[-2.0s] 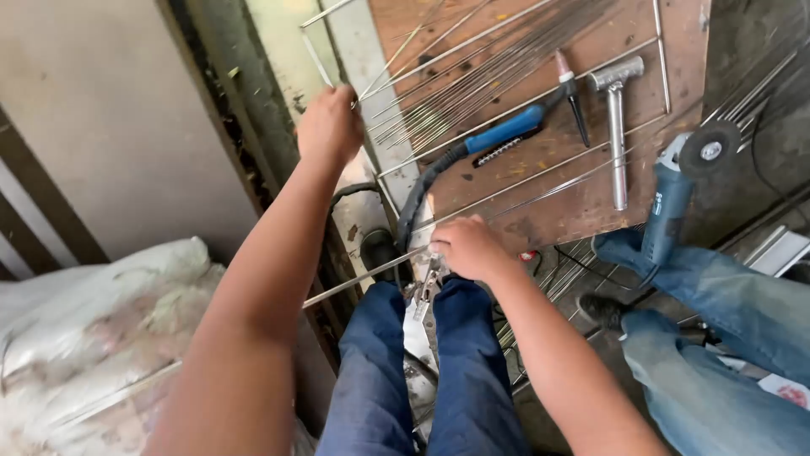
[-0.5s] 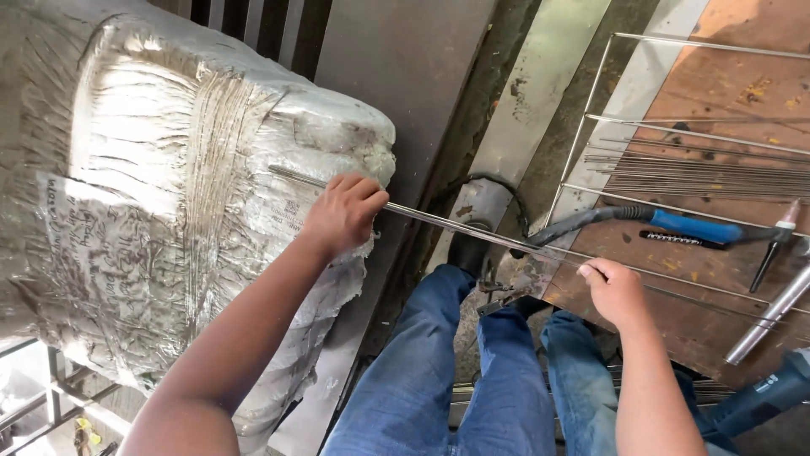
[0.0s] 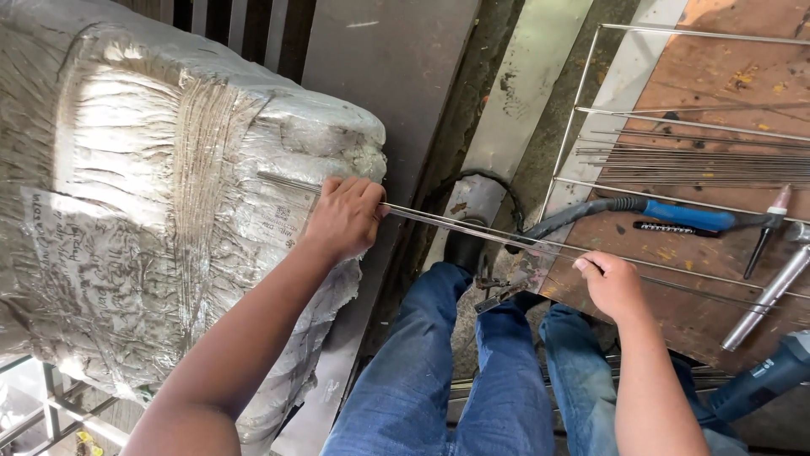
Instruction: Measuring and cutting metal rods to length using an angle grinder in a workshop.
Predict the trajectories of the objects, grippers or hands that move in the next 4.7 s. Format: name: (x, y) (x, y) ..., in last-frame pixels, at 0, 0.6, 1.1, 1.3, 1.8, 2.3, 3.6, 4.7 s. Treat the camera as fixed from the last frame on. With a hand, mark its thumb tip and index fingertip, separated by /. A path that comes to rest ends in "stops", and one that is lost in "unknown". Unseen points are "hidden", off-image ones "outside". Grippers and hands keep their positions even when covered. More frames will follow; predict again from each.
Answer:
bundle of thin steel rods: (443, 222) (444, 223) (434, 220) (430, 218) stops
right hand: (580, 261)/(576, 262) (545, 248)/(540, 242) (509, 240)/(504, 238) (500, 239)/(496, 236) (492, 237)/(489, 239) (489, 236)/(486, 240) (486, 231)/(484, 228) (489, 225)/(483, 228)

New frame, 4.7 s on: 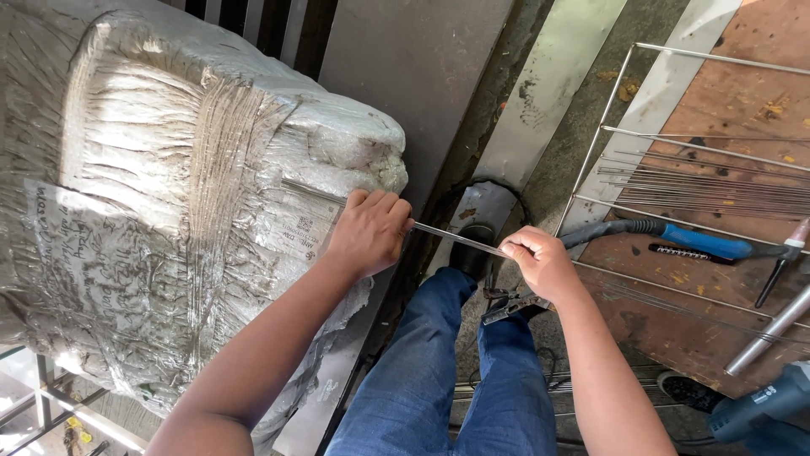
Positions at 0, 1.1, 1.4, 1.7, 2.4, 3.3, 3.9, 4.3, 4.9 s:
bundle of thin steel rods: (443, 233) (441, 231) (436, 230) (477, 241) (473, 242) (468, 245) (451, 234) (440, 231) (441, 231)
blue angle grinder: (766, 404) (766, 404) (766, 404) (766, 404) (797, 397) outside (621, 388) (590, 359) (585, 351)
left hand: (415, 219)/(398, 221) (424, 218)/(405, 227) (471, 239)/(450, 242) (464, 243)/(447, 243) (444, 223)/(418, 239) (459, 236)/(429, 243) (465, 238)/(434, 243) stops
right hand: (506, 242)/(500, 245) (502, 249)/(500, 260) (501, 251)/(502, 262) (494, 248)/(501, 249) (752, 396)/(807, 426) (682, 455)/(694, 423) (683, 383)/(593, 373) (618, 321)/(569, 342) (608, 313)/(560, 339)

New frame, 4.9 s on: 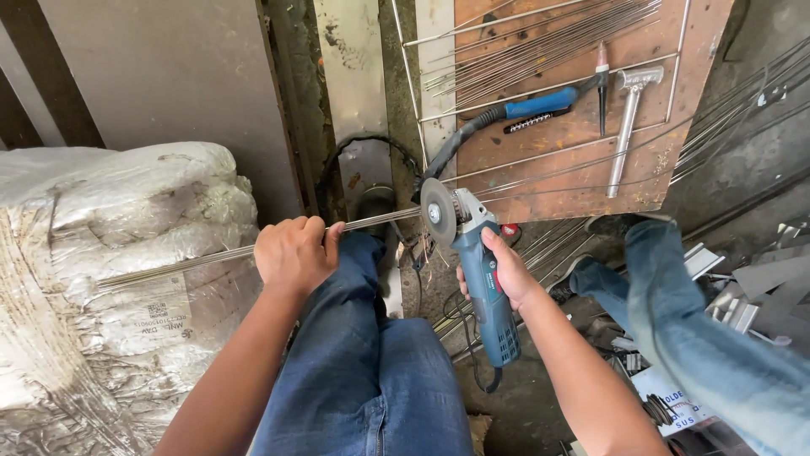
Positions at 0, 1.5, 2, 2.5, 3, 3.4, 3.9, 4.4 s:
bundle of thin steel rods: (310, 236) (275, 245) stops
blue angle grinder: (478, 269) (475, 277) (477, 281) (477, 283) stops
right hand: (482, 225)/(460, 266) (482, 239)/(461, 271) (484, 242)/(464, 274) (484, 246)/(465, 277) stops

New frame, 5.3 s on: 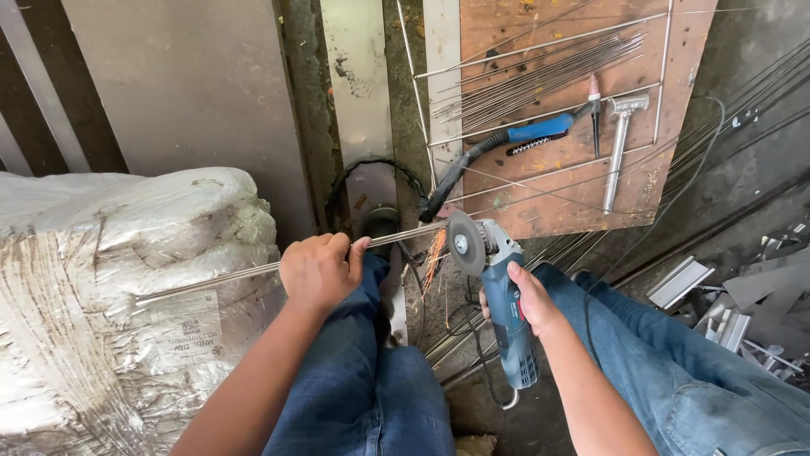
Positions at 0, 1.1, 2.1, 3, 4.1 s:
bundle of thin steel rods: (294, 262) (306, 246) (522, 15) (515, 8) (515, 8)
long thin steel rods: (557, 193) (557, 193) (557, 193) (655, 193) hidden
blue angle grinder: (499, 298) (544, 356) (647, 318) (679, 305) (689, 301)
left hand: (364, 244)/(339, 266) (353, 234)/(337, 256) (542, 29)/(557, 27) (570, 250)/(566, 239) (530, 263)/(514, 257)
right hand: (505, 261)/(485, 284) (527, 341)/(498, 344) (592, 327)/(584, 324) (628, 314)/(609, 300) (633, 308)/(624, 300)

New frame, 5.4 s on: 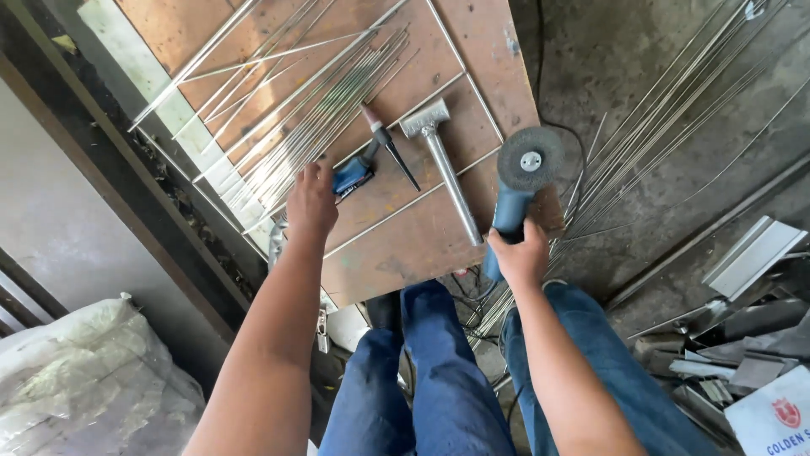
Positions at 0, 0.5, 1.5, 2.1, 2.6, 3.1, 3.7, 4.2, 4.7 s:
blue-handled welding torch: (348, 175) (345, 175) (256, 404) outside outside outside hidden outside outside
left hand: (333, 203)/(324, 171) (326, 202)/(319, 188) (264, 421)/(277, 421) (154, 435)/(167, 449) outside outside outside outside outside
right hand: (494, 233)/(516, 223) (489, 267)/(523, 247) (259, 453)/(266, 406) outside outside outside unknown

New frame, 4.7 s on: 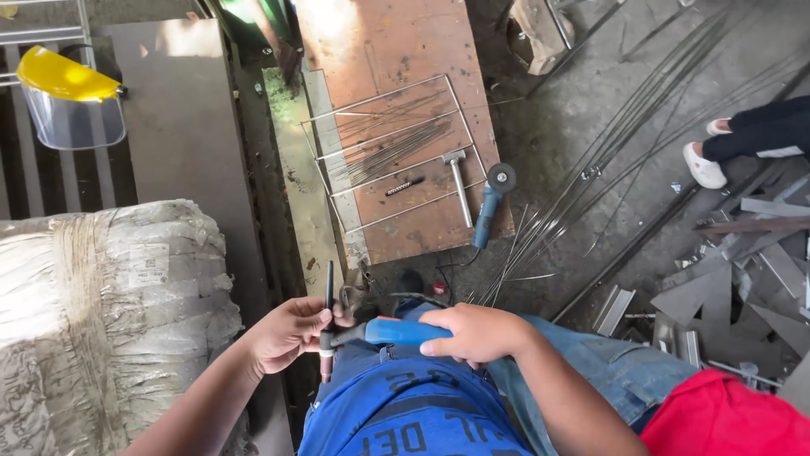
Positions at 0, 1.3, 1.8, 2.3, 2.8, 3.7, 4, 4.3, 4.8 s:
blue-handled welding torch: (395, 332) (448, 236) (457, 233) (453, 249) (467, 256) (417, 227) (406, 228) (404, 229) (428, 201)
left hand: (330, 312)/(343, 317) (372, 245)/(372, 243) (376, 236)/(384, 242) (364, 269)/(376, 266) (352, 270)/(357, 270) (330, 240)/(331, 241) (310, 245)/(317, 250) (305, 247)/(312, 251) (318, 251)/(315, 247)
right hand: (427, 349)/(431, 348) (470, 255)/(458, 254) (479, 253)/(465, 250) (490, 259)/(473, 246) (494, 267)/(473, 255) (444, 243)/(429, 238) (435, 245)/(422, 242) (435, 245)/(419, 240) (451, 225)/(435, 218)

